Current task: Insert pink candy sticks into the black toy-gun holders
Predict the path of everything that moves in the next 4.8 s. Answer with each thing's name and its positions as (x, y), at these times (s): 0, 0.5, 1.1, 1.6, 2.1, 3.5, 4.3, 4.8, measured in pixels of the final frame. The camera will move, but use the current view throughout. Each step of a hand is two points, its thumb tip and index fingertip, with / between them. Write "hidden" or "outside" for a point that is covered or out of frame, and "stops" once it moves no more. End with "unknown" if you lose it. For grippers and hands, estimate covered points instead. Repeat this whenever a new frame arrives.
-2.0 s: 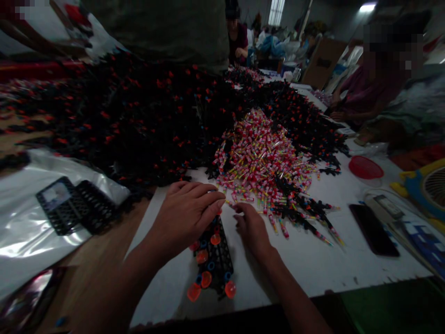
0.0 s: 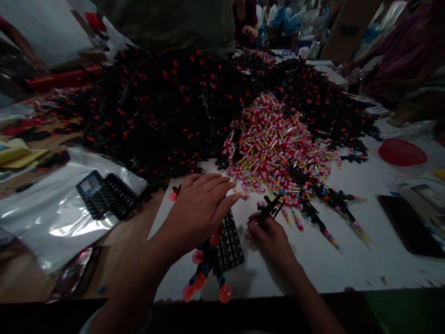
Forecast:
black toy gun with candy stick: (268, 211) (237, 233) hidden hidden hidden hidden hidden hidden
black toy gun with candy stick: (300, 178) (300, 178) (301, 178) (260, 206) hidden hidden hidden hidden
black toy gun with candy stick: hidden hidden hidden (313, 193) (313, 193) (313, 193) (289, 216) (251, 212)
left hand: (240, 197)/(239, 187) (241, 195)/(240, 187) (246, 205)/(238, 178) (254, 203)/(246, 180) (254, 196)/(247, 174) (255, 202)/(248, 183) (258, 204)/(249, 183) (255, 202)/(247, 182)
right hand: (251, 224)/(250, 220) (225, 240)/(223, 235) (307, 187)/(307, 186) (244, 211)/(241, 211) (226, 216)/(221, 210) (225, 247)/(219, 239) (278, 219)/(277, 216) (236, 220)/(234, 216)

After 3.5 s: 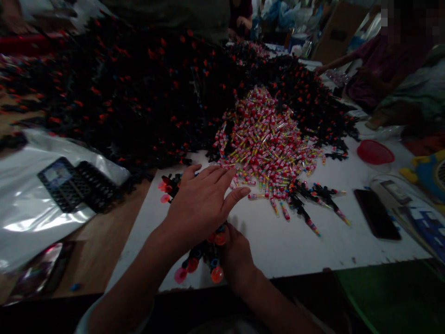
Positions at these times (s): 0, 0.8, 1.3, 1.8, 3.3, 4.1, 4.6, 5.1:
black toy gun with candy stick: (298, 188) (280, 204) (245, 200) hidden hidden hidden hidden hidden
black toy gun with candy stick: (330, 202) (330, 202) (330, 202) (330, 202) (330, 202) (266, 214) (241, 205) hidden
left hand: (248, 190)/(240, 174) (251, 193)/(242, 173) (248, 191)/(239, 172) (249, 186)/(239, 165) (247, 188)/(239, 171) (246, 196)/(239, 177) (240, 183)/(237, 175) (240, 181)/(236, 176)
right hand: (216, 237)/(210, 230) (267, 209)/(267, 207) (227, 211)/(225, 208) (220, 213)/(215, 204) (275, 216)/(268, 209) (250, 224)/(248, 220) (229, 216)/(225, 211) (284, 205)/(288, 203)

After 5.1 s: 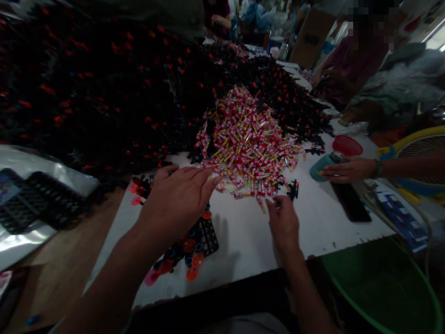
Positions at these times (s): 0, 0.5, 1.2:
black toy gun with candy stick: (293, 190) (261, 205) (205, 256)
left hand: (218, 182)/(216, 178) (224, 200)/(220, 175) (227, 197)/(221, 183)
right hand: (267, 202)/(271, 200) (250, 219)/(252, 217) (205, 262)/(196, 254)

